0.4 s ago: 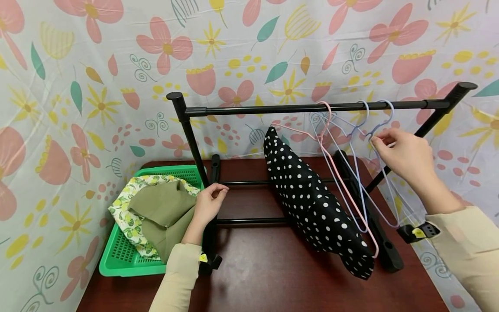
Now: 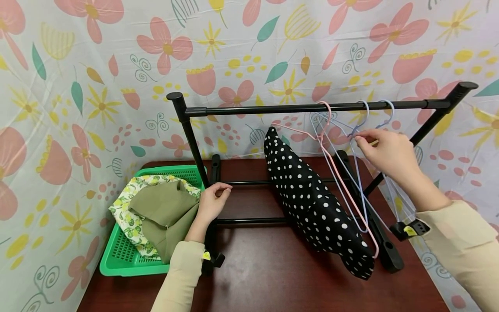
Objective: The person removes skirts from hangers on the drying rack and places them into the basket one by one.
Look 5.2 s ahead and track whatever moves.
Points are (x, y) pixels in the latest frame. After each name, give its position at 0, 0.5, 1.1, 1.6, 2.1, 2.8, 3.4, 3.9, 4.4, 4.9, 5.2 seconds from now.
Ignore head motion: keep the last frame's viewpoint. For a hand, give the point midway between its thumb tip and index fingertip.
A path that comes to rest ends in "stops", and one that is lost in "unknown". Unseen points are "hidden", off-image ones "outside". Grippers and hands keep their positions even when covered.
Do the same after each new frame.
black polka-dot skirt: (312, 205) (312, 205) (312, 205) (312, 205) (312, 205) (311, 206) (308, 200) (299, 198) (292, 196) (288, 194) (286, 194)
pink wire hanger: (329, 162) (329, 162) (329, 162) (329, 162) (329, 163) (329, 162) (326, 159) (322, 160) (316, 158) (310, 158) (309, 158)
left hand: (239, 188) (245, 189) (248, 191) (252, 194) (253, 196) (255, 197) (257, 195) (259, 190) (259, 187) (264, 188) (264, 190)
right hand: (365, 137) (340, 139) (327, 141) (322, 143) (322, 141) (323, 142) (320, 136) (310, 135) (300, 132) (293, 131) (293, 130)

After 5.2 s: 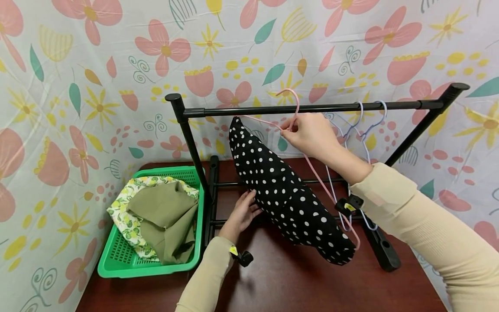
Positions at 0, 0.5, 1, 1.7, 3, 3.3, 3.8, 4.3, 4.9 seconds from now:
black polka-dot skirt: (284, 193) (282, 196) (274, 193) (265, 189) (259, 184) (258, 181) stops
left hand: (262, 190) (260, 193) (251, 192) (240, 182) (235, 162) (232, 160) (228, 158) (224, 160) (216, 164)
right hand: (290, 131) (292, 130) (294, 131) (303, 135) (304, 139) (304, 139) (308, 138) stops

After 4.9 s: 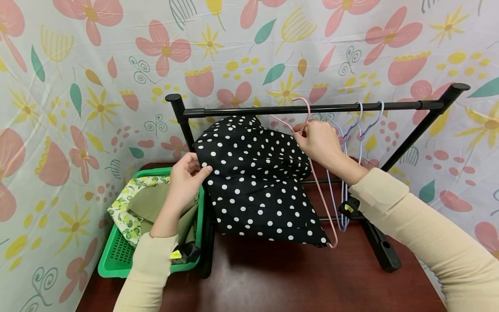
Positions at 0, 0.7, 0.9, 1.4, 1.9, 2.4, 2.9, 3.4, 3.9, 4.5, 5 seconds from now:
black polka-dot skirt: (257, 180) (258, 181) (259, 182) (257, 181) (253, 180) (249, 179) (245, 176) (239, 173) (234, 173) (232, 172) (226, 173)
left hand: (216, 164) (212, 160) (212, 164) (209, 168) (204, 164) (199, 160) (189, 155) (177, 150) (167, 148) (158, 144) (146, 140)

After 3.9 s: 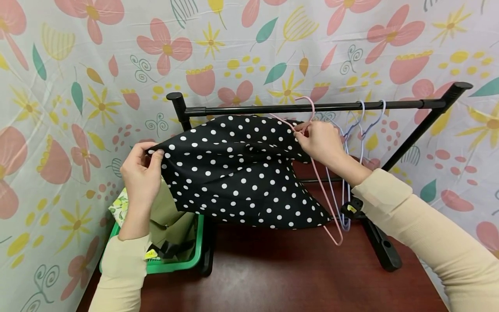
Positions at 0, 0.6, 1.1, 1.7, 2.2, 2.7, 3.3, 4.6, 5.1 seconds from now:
black polka-dot skirt: (235, 172) (233, 171) (227, 172) (170, 192) (142, 190) (126, 168) (138, 179) (169, 202) (166, 204)
left hand: (168, 146) (159, 143) (148, 139) (112, 133) (65, 127) (48, 106) (87, 127) (170, 200) (175, 222)
right hand: (309, 139) (311, 138) (312, 137) (313, 134) (315, 134) (316, 134) (312, 136) (320, 133) (323, 133)

